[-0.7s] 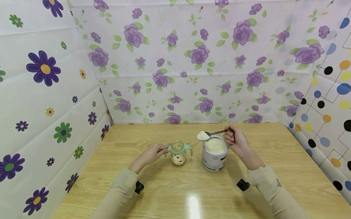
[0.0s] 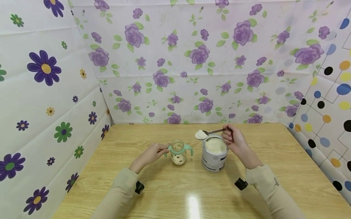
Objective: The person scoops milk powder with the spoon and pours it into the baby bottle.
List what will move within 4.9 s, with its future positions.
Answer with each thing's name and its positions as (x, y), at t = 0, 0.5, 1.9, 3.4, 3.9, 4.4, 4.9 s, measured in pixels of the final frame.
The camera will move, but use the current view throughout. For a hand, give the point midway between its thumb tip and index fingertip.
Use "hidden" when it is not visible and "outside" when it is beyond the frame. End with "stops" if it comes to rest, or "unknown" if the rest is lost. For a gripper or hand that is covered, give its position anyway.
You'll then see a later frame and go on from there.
dark brown long-handled spoon: (211, 133) (209, 133) (204, 134) (201, 134) (199, 135) (197, 135) (195, 136)
left hand: (166, 153) (166, 153) (170, 146) stops
right hand: (223, 125) (221, 125) (216, 125) (212, 125) (210, 126) (208, 126) (206, 127)

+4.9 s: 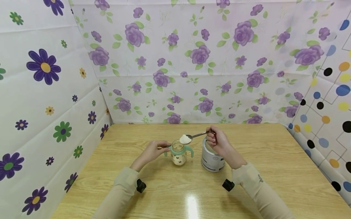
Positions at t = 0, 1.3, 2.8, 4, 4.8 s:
dark brown long-handled spoon: (195, 136) (191, 138) (188, 139) (186, 141) (186, 142)
right hand: (207, 127) (202, 128) (198, 129) (193, 133) (189, 134)

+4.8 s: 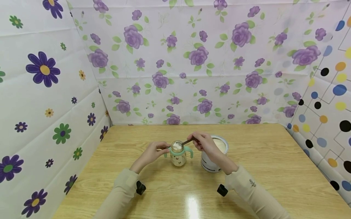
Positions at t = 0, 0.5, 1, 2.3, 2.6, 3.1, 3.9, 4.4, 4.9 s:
dark brown long-handled spoon: (185, 143) (182, 144) (180, 146) (181, 147) (184, 145) (191, 141) (196, 139) (202, 137) (207, 137)
right hand: (188, 135) (184, 138) (181, 143) (187, 144) (190, 140) (198, 134) (205, 132) (212, 130) (219, 129)

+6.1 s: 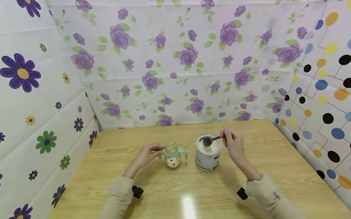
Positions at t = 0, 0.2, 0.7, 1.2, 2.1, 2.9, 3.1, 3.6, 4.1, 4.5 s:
dark brown long-handled spoon: (214, 139) (214, 139) (207, 142) (208, 147) (214, 145) (216, 141) (215, 140) (213, 138) (211, 137) (207, 136)
right hand: (220, 132) (218, 133) (211, 137) (215, 141) (224, 137) (229, 135) (228, 134) (226, 132) (224, 130) (220, 130)

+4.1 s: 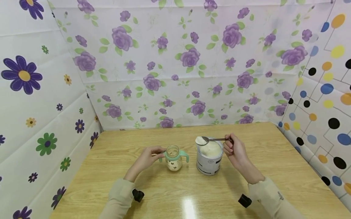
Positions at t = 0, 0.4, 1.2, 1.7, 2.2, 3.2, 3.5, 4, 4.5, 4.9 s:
dark brown long-handled spoon: (212, 140) (208, 140) (203, 139) (198, 140) (193, 141) (190, 142) (188, 143) (187, 143) (184, 144) (183, 146)
right hand: (226, 134) (222, 133) (217, 132) (212, 133) (206, 133) (202, 134) (200, 134) (197, 135) (193, 136) (189, 138)

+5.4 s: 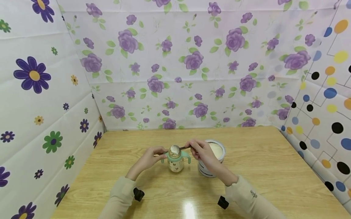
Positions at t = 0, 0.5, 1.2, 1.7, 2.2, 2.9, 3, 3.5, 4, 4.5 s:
dark brown long-handled spoon: (182, 148) (179, 150) (178, 150) (178, 149) (181, 148) (185, 146) (186, 146) (188, 144) (191, 142) (192, 142)
right hand: (186, 143) (183, 146) (181, 148) (183, 147) (187, 145) (191, 141) (192, 141) (196, 138) (200, 137) (201, 137)

